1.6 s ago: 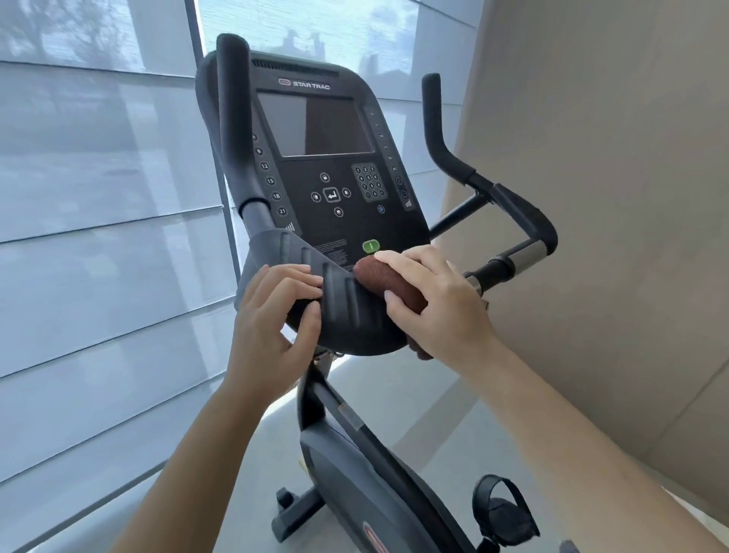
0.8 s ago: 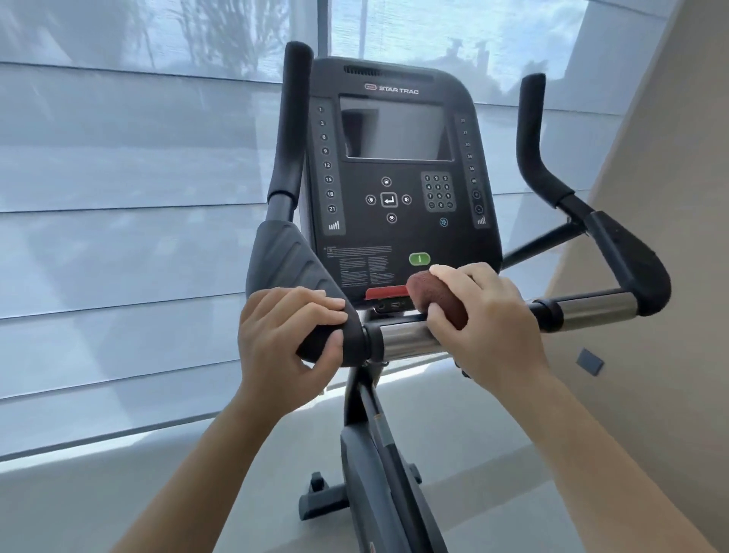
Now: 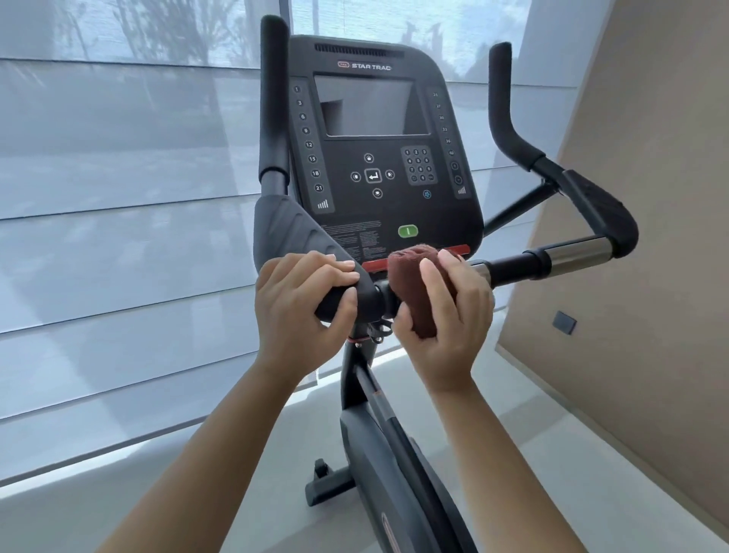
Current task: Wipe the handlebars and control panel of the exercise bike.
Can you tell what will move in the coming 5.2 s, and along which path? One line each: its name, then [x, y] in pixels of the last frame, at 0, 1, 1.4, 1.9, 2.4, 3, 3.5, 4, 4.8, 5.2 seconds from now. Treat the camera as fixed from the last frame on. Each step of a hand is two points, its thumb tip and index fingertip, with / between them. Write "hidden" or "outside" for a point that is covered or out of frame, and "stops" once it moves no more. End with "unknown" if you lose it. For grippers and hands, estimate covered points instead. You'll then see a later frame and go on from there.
brown rag: [415, 287] [475, 284] [488, 271] [531, 267] [511, 282] [532, 265] [584, 255] [576, 264] [584, 265] [496, 273]
left hand: [346, 279]/[349, 283] [428, 320]/[426, 307] [468, 292]/[465, 286] [476, 274]/[480, 267] [460, 296]/[461, 285] [509, 301]/[523, 282] [522, 283]/[556, 263] [543, 269]/[547, 255] [496, 315]/[505, 296] [431, 378]/[439, 350]
right hand: [414, 288]/[431, 257] [470, 278]/[465, 248] [479, 264]/[472, 235] [520, 262]/[540, 237] [498, 279]/[515, 256] [522, 256]/[511, 228] [576, 245]/[590, 218] [556, 262]/[579, 244] [573, 261]/[591, 236] [485, 271]/[492, 228]

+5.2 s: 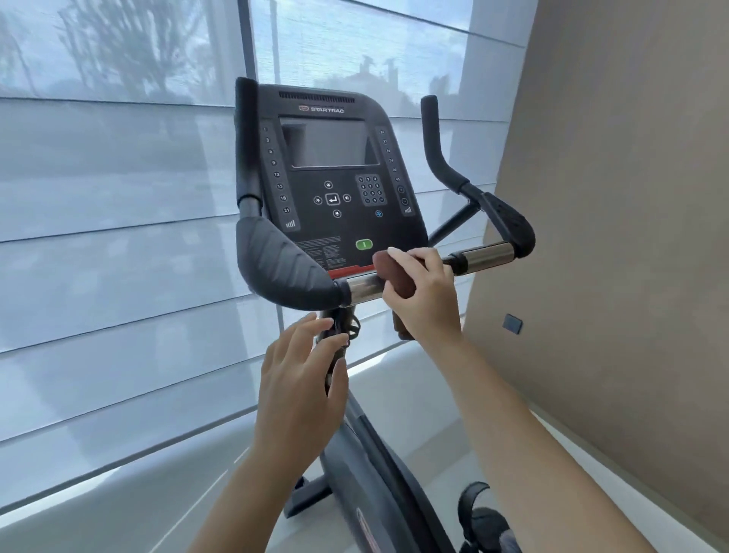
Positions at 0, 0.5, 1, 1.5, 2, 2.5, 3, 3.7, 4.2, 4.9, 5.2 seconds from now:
brown rag: [398, 282] [373, 441] outside hidden hidden outside outside [604, 240] [531, 226] [540, 229] [511, 214]
left hand: [337, 371]/[343, 346] [290, 478]/[298, 436] outside unknown
right hand: [388, 280]/[392, 245] [355, 435]/[364, 376] outside unknown

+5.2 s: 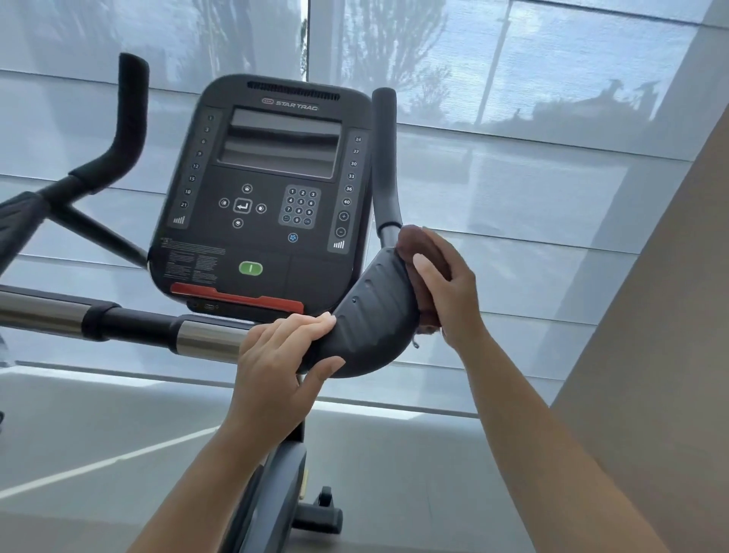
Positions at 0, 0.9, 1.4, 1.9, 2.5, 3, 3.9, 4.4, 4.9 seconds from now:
brown rag: [421, 268] [437, 286] [390, 355] [407, 258] [376, 256] [360, 334] [392, 260] [411, 301] [477, 280]
left hand: [345, 341]/[330, 326] [353, 320]/[342, 292] [323, 341]/[335, 317] [325, 355]/[335, 332] [318, 341]/[311, 325] [312, 331]/[300, 315] [311, 347]/[300, 336] [321, 316]/[312, 299] [405, 247]/[399, 227]
right hand: [416, 259]/[418, 229] [439, 275]/[465, 250] [377, 343]/[426, 327] [398, 270]/[385, 230] [366, 265]/[346, 223] [357, 353]/[329, 304] [372, 263]/[368, 226] [395, 308]/[382, 260] [457, 283]/[470, 244]

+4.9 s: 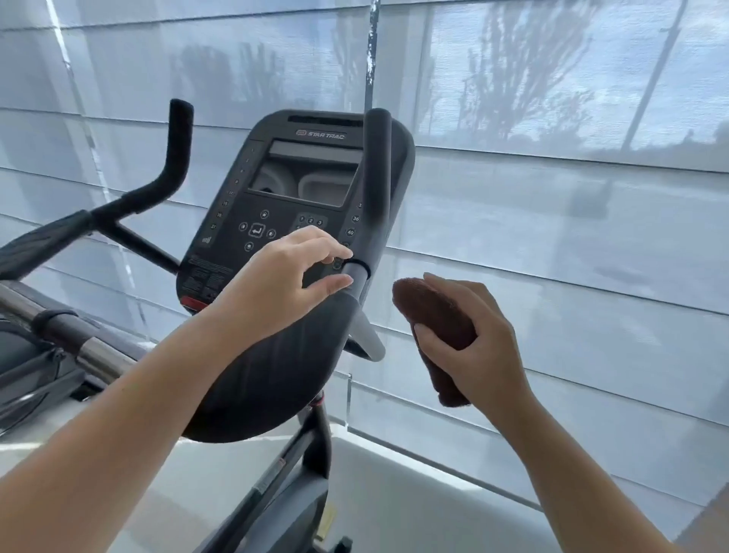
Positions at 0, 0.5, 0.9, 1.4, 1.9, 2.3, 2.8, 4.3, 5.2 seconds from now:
brown rag: [437, 327] [426, 172] [393, 211] [391, 127] [382, 159] [370, 244] [398, 128] [404, 206] [391, 130]
left hand: [349, 278]/[350, 254] [386, 266]/[383, 236] [362, 239]/[367, 218] [364, 229]/[362, 211] [331, 222]/[329, 198] [337, 193]/[340, 171] [360, 201]/[370, 174] [361, 208]/[377, 188] [365, 186]/[382, 152]
right hand: [418, 328]/[422, 280] [413, 164]/[434, 126] [379, 214]/[375, 175] [381, 145]/[371, 115] [372, 165]/[355, 134] [357, 250]/[338, 218] [388, 125]/[400, 89] [393, 204]/[403, 173] [390, 128]/[390, 101]

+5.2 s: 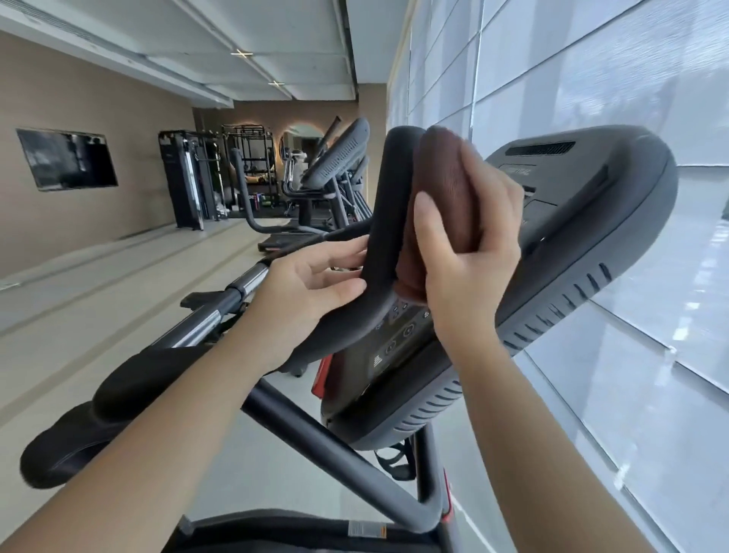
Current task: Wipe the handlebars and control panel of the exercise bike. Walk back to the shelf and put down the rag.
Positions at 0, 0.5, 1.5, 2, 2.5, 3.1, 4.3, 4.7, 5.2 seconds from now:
brown rag: [441, 208] [384, 321] [438, 230] [399, 306] [398, 284] [433, 223] [156, 539] outside outside
left hand: [361, 285]/[379, 240] [340, 290]/[351, 241] [364, 284]/[377, 224] [369, 238]/[411, 185] [356, 277]/[361, 220] [361, 327]/[351, 278] outside/[64, 531] outside outside
right hand: [423, 203]/[457, 155] [367, 312]/[399, 271] [417, 216]/[469, 173] [378, 295]/[427, 272] [392, 273]/[417, 248] [425, 210]/[449, 167] [121, 542]/[122, 455] outside outside

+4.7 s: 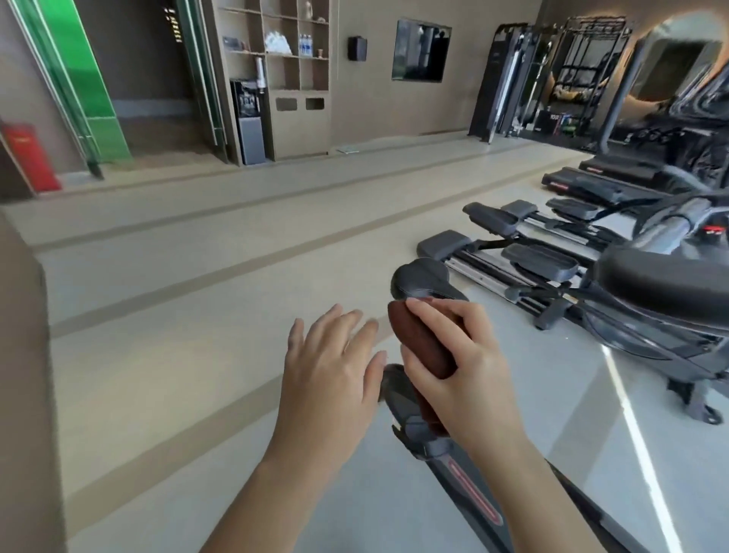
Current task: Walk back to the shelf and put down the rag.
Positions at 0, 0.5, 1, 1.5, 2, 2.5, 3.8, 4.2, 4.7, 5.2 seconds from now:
brown rag: [425, 348] [337, 231] [252, 194] [189, 158] [219, 132] [218, 120] [234, 95] [225, 89] [233, 86] [233, 81]
left hand: [377, 349]/[368, 330] [304, 234]/[301, 229] [229, 191]/[227, 192] [166, 156]/[167, 158] [202, 137]/[201, 133] [209, 123]/[207, 121] [228, 95]/[228, 96] [218, 89]/[218, 90] [226, 85]/[226, 85] [225, 82]/[224, 80]
right hand: [404, 346]/[407, 299] [325, 229]/[324, 200] [246, 197]/[239, 177] [182, 159]/[178, 144] [215, 132]/[213, 121] [215, 120]/[213, 111] [231, 95]/[231, 89] [223, 89]/[222, 83] [231, 86]/[231, 82] [231, 81]/[230, 76]

